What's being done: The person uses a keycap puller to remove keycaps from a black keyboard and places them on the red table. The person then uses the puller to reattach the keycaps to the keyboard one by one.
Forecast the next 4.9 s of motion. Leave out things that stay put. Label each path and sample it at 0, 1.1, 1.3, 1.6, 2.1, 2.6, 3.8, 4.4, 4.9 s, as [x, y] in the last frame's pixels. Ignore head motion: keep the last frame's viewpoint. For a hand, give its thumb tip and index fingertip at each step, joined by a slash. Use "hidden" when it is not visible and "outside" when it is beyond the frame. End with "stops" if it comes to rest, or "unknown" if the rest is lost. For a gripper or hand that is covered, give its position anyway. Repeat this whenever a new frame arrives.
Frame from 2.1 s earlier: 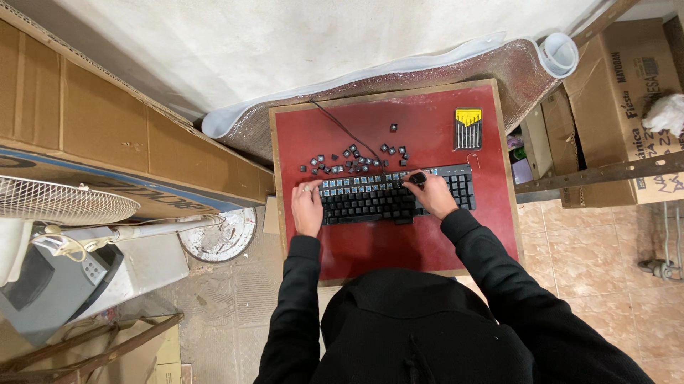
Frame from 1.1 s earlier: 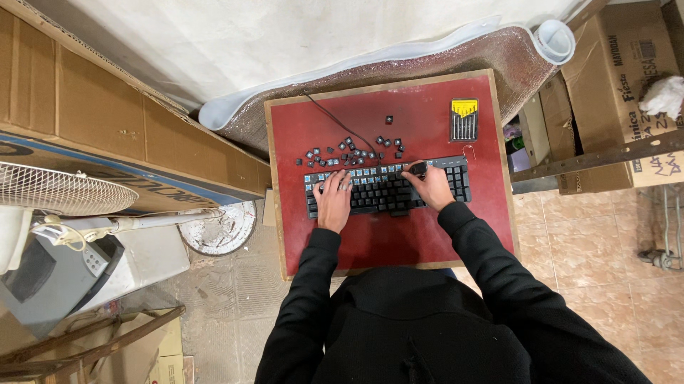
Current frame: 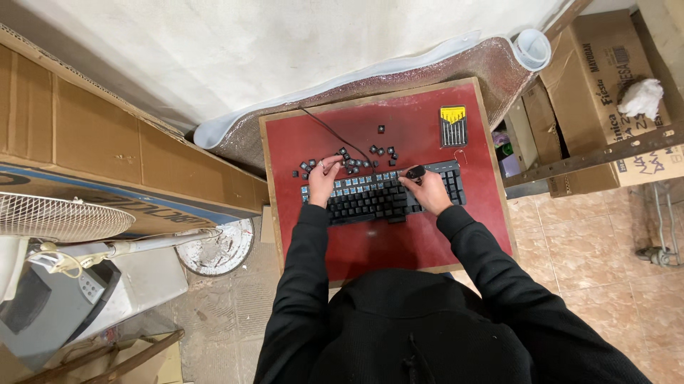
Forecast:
black-handled keycap puller tool: [415, 173] [406, 177] [400, 179] [398, 174] [404, 171] [398, 182] [384, 178] [391, 175] [392, 177]
left hand: [339, 164]/[341, 158] [373, 195]/[371, 185] [381, 208]/[373, 188] [385, 218]/[375, 186] [385, 218]/[376, 186] unknown
right hand: [402, 176]/[401, 172] [394, 180]/[398, 176] [390, 181]/[395, 179] [389, 177]/[397, 177] [390, 176]/[399, 178] [390, 185]/[393, 182] [383, 183]/[384, 179] [385, 183]/[393, 180] [383, 182]/[390, 182]

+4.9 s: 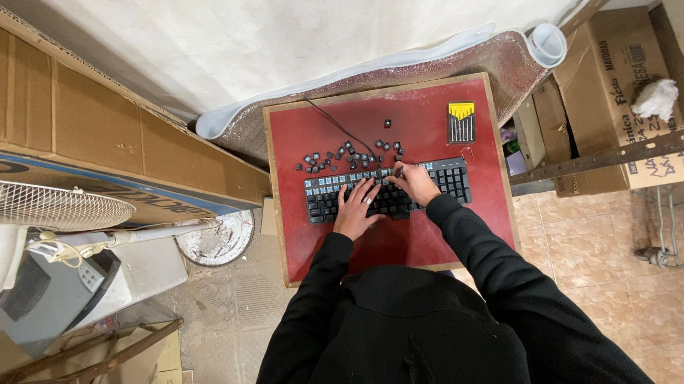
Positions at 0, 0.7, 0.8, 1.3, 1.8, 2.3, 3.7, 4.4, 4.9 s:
black-handled keycap puller tool: [399, 173] [426, 143] [421, 152] [407, 169] [407, 169] [402, 172] [400, 173] [408, 172] [406, 173]
left hand: [384, 212]/[381, 182] [384, 206]/[380, 179] [387, 198]/[381, 178] [394, 212]/[384, 178] stops
right hand: [388, 178]/[396, 177] [401, 146]/[408, 153] [399, 159]/[405, 164] [395, 174]/[398, 174] [397, 177]/[400, 173] [393, 178]/[399, 179] [388, 178]/[399, 178] [395, 178]/[398, 179] [395, 178]/[395, 174]

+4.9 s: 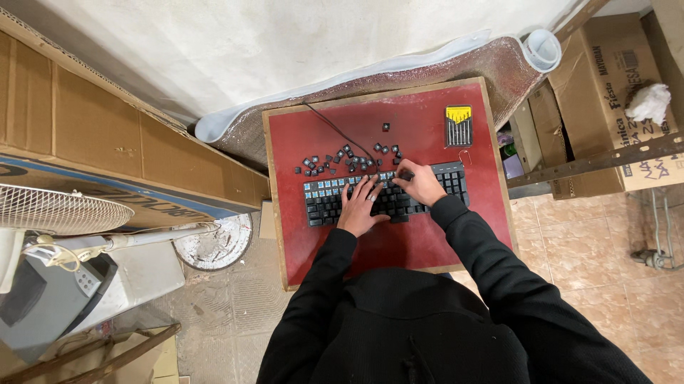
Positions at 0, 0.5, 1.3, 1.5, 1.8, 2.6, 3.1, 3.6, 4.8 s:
black-handled keycap puller tool: [405, 175] [401, 173] [396, 199] [398, 190] [397, 174] [400, 184] [399, 190] [413, 174] [401, 179]
right hand: [394, 180]/[394, 176] [392, 181]/[397, 178] [390, 195]/[395, 192] [391, 187]/[397, 187] [391, 178]/[397, 175] [395, 185]/[399, 184] [391, 185]/[395, 184] [397, 175]/[409, 180] [391, 181]/[398, 177]

